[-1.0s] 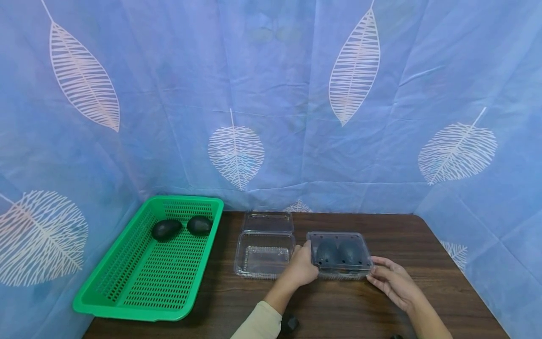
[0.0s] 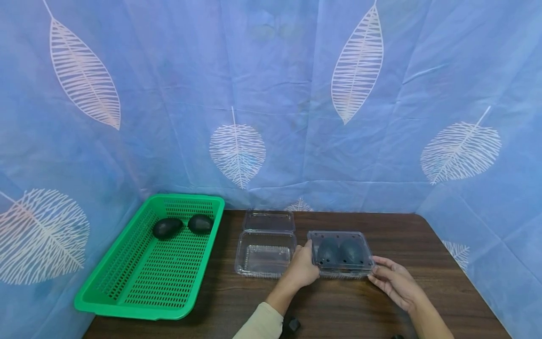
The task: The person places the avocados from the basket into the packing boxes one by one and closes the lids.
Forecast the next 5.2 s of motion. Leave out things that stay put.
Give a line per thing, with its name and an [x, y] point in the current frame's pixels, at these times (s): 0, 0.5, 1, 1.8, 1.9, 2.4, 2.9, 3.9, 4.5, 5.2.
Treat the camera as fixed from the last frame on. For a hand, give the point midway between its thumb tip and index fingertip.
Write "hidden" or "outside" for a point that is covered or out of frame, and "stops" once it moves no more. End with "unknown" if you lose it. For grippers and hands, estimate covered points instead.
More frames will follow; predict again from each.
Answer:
clear plastic box packed with two avocados: [340, 253] [346, 247] [354, 240] stops
left hand: [320, 255] [328, 247] [336, 241] [327, 233] [325, 229] [301, 216] [283, 208] [239, 195] [208, 204] [193, 217]
right hand: [377, 262] [383, 254] [390, 248] [401, 240] [400, 237] [376, 236] [346, 239] [308, 253] [306, 256] [304, 258]

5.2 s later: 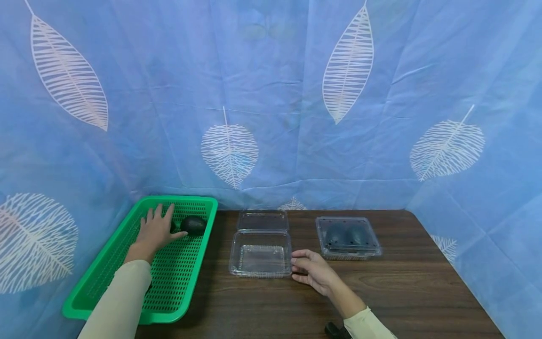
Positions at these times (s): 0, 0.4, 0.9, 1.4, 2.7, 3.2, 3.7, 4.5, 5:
dark avocado: [168, 226] [168, 226] [168, 226] [161, 225] [165, 218] [170, 213] [176, 210] [229, 216] [249, 235]
left hand: [186, 219] [184, 224] [179, 229] [178, 229] [178, 220] [183, 213] [191, 207] [244, 213] [265, 225]

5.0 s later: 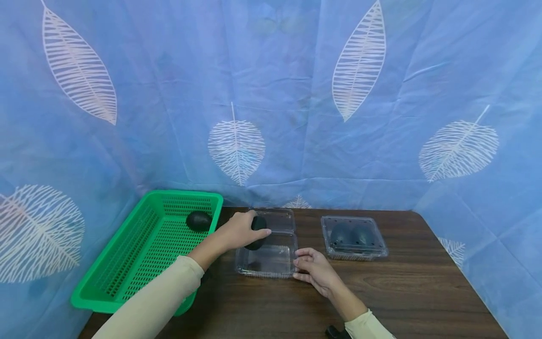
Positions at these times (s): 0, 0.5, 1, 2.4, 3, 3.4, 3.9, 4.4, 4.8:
dark avocado: [256, 233] [270, 245] [275, 254] [279, 256] stops
left hand: [270, 223] [284, 238] [289, 252] [291, 254] [282, 230] [270, 213] [238, 200] [211, 197] [206, 206]

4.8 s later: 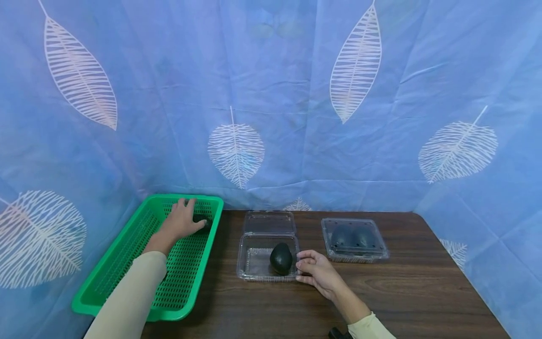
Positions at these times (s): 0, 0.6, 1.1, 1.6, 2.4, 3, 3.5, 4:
dark avocado: [201, 223] [202, 223] [203, 223] [203, 222] [201, 218] [195, 206] [202, 201] [215, 202]
left hand: [207, 209] [211, 221] [211, 224] [211, 224] [207, 219] [203, 207] [211, 204] [225, 205]

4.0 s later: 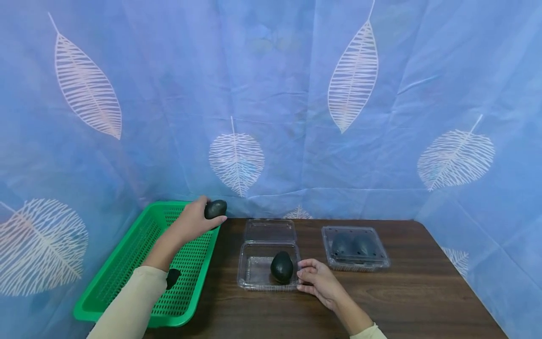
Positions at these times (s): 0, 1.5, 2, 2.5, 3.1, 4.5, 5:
dark avocado: [215, 209] [249, 254] [255, 258] [259, 267] stops
left hand: [225, 212] [262, 254] [270, 255] [274, 258] [275, 263] [259, 211] [256, 221]

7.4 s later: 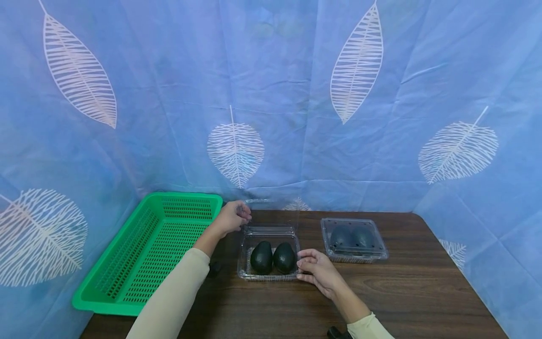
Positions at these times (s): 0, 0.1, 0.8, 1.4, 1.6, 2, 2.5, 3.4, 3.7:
left hand: [254, 218] [254, 221] [252, 230] [261, 241] [261, 241] [259, 241] [258, 222] [247, 250] [248, 253]

